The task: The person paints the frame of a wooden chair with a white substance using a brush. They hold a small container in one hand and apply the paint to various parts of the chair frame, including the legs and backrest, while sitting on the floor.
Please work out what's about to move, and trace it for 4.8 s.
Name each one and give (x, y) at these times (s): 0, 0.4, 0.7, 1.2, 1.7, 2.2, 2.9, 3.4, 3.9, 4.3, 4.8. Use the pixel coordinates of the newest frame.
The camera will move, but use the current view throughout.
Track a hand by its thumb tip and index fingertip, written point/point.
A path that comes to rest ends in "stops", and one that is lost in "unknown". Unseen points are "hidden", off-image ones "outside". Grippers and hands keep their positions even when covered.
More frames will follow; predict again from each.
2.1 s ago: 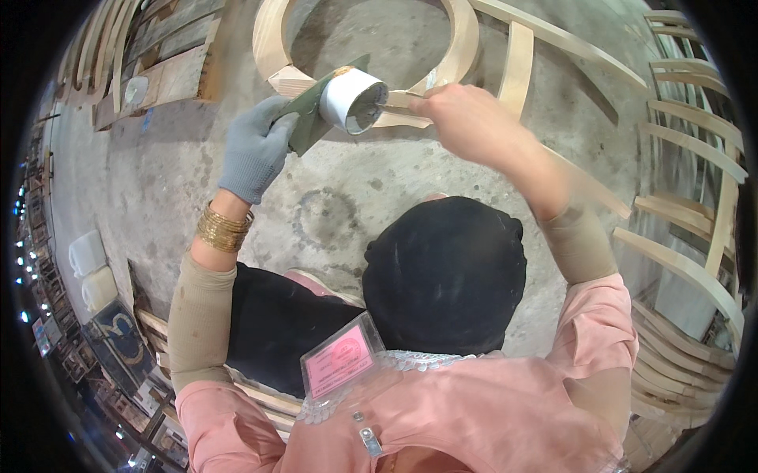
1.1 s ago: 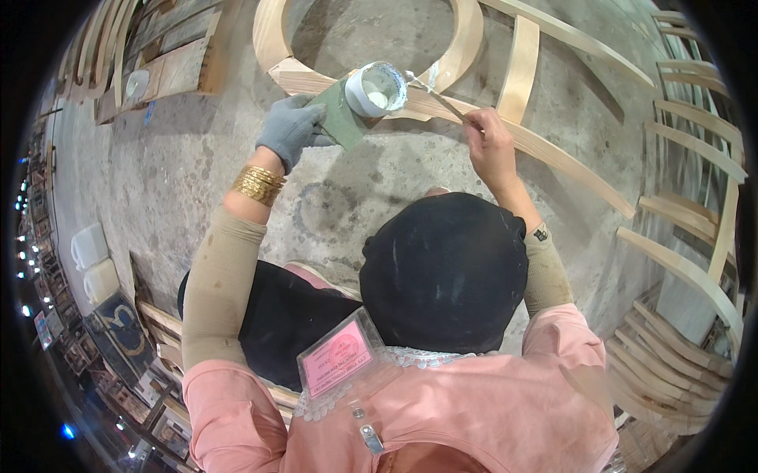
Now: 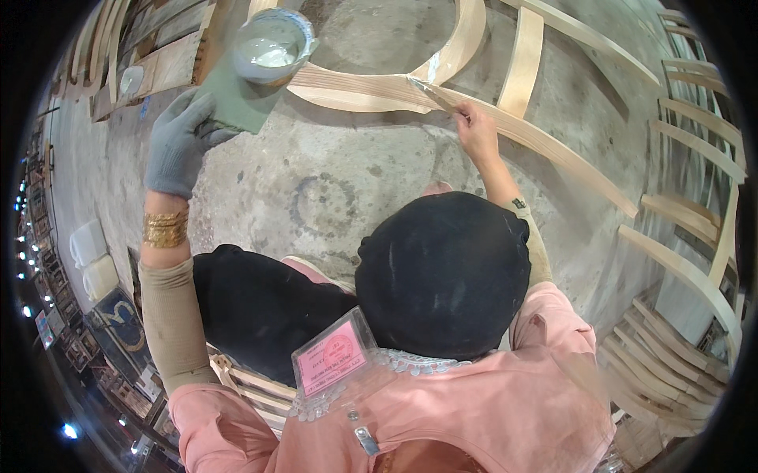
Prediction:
white cup mounted on a green plate: (262, 63) (241, 73) (230, 74) (195, 67) (186, 68) (177, 78) (179, 79) (184, 76) (184, 74) (179, 81) (172, 128)
thin wooden applicator stick: (438, 99) (437, 97) (452, 103) (450, 104) (460, 104) (467, 78) (464, 64) (464, 62) (466, 62) (474, 52) (464, 42)
left hand: (205, 97)/(218, 88) (185, 117)/(197, 106) (180, 122)/(191, 110) (151, 126)/(164, 109) (143, 131)/(153, 116) (141, 138)/(149, 125) (142, 141)/(148, 128) (145, 135)/(155, 122) (148, 137)/(154, 122) (138, 142)/(143, 127) (162, 184)/(155, 164)
right hand: (458, 116)/(458, 109) (456, 113)/(458, 107) (473, 122)/(474, 115) (469, 121)/(471, 115) (475, 118)/(477, 112) (488, 87)/(485, 81) (490, 71)/(486, 65) (495, 68)/(491, 61) (496, 65)/(490, 60) (502, 66)/(486, 47) (494, 41)/(482, 38)

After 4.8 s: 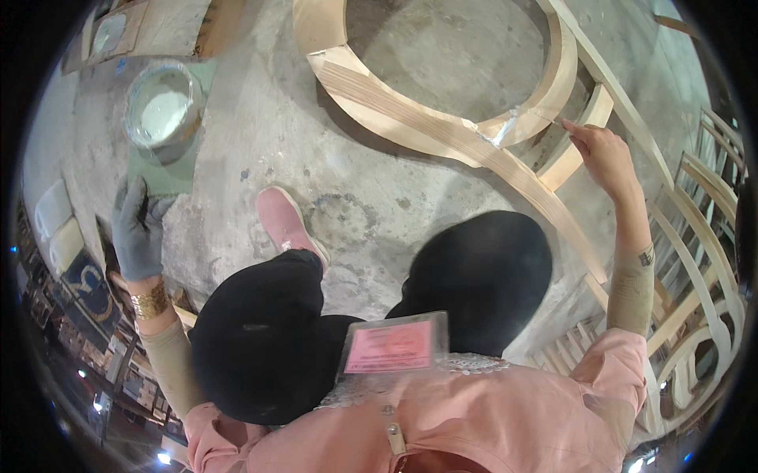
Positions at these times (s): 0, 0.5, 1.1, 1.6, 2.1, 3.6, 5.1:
white cup mounted on a green plate: (163, 119) (216, 121) (249, 123) (263, 132) (270, 134) (413, 4) (334, 13)
thin wooden applicator stick: (546, 117) (537, 129) (539, 133) (536, 137) (533, 142) (490, 67) (537, 143)
left hand: (155, 200)/(144, 175) (184, 156)/(195, 147) (209, 148)/(220, 140) (218, 153)/(231, 145) (223, 156)/(233, 148) outside (247, 37)/(264, 27)
right hand: (576, 138)/(565, 123) (565, 154)/(558, 145) (558, 158)/(555, 143) (555, 173)/(553, 154) (536, 181)/(542, 161) (550, 108)/(522, 70) (558, 176)/(550, 159)

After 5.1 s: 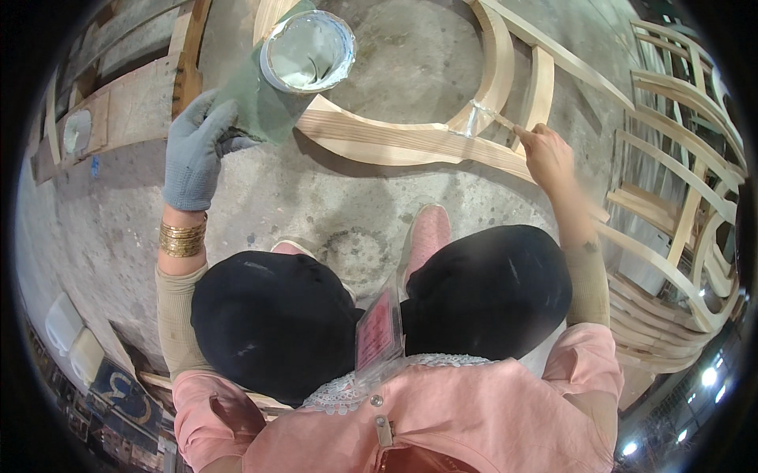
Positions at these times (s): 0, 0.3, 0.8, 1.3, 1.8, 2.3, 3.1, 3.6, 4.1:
white cup mounted on a green plate: (296, 65) (291, 58) (301, 51) (489, 66) (464, 48) (424, 41) (350, 40) (337, 19) (274, 7)
thin wooden applicator stick: (501, 121) (503, 118) (514, 142) (536, 111) (511, 107) (499, 87) (412, 61) (401, 43) (390, 54)
left hand: (227, 105)/(237, 93) (223, 98)/(232, 87) (230, 84)/(239, 74) (448, 50)/(438, 39) (416, 37)/(408, 27) (381, 36)/(377, 22) (295, 50)/(293, 38) (266, 52)/(267, 37) (174, 97)/(168, 64)
right hand: (530, 142)/(517, 130) (532, 141)/(519, 127) (535, 161)/(527, 151) (566, 149)/(558, 122) (534, 141)/(520, 116) (516, 119)/(499, 97) (447, 84)/(424, 69) (451, 68)/(424, 53) (439, 72)/(405, 50)

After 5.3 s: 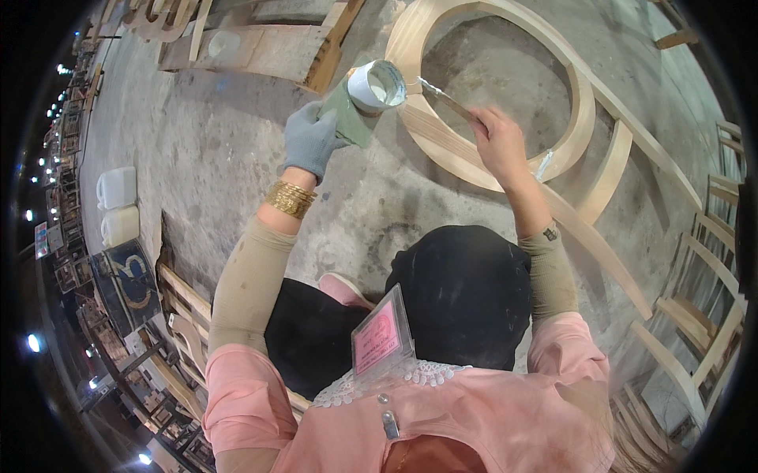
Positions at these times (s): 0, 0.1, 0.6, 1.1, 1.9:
white cup mounted on a green plate: (367, 96) (369, 94) (377, 83) (322, 89) (267, 109)
thin wooden applicator stick: (451, 104) (455, 110) (445, 118) (439, 119) (416, 109)
left hand: (335, 111)/(335, 107) (338, 110)/(338, 106) (344, 99)/(344, 95) (281, 116)/(284, 110) (229, 148)/(234, 140)
right hand: (476, 124)/(470, 115) (471, 127)/(466, 115) (452, 134)/(445, 125) (438, 119)/(436, 127) (409, 121)/(407, 123)

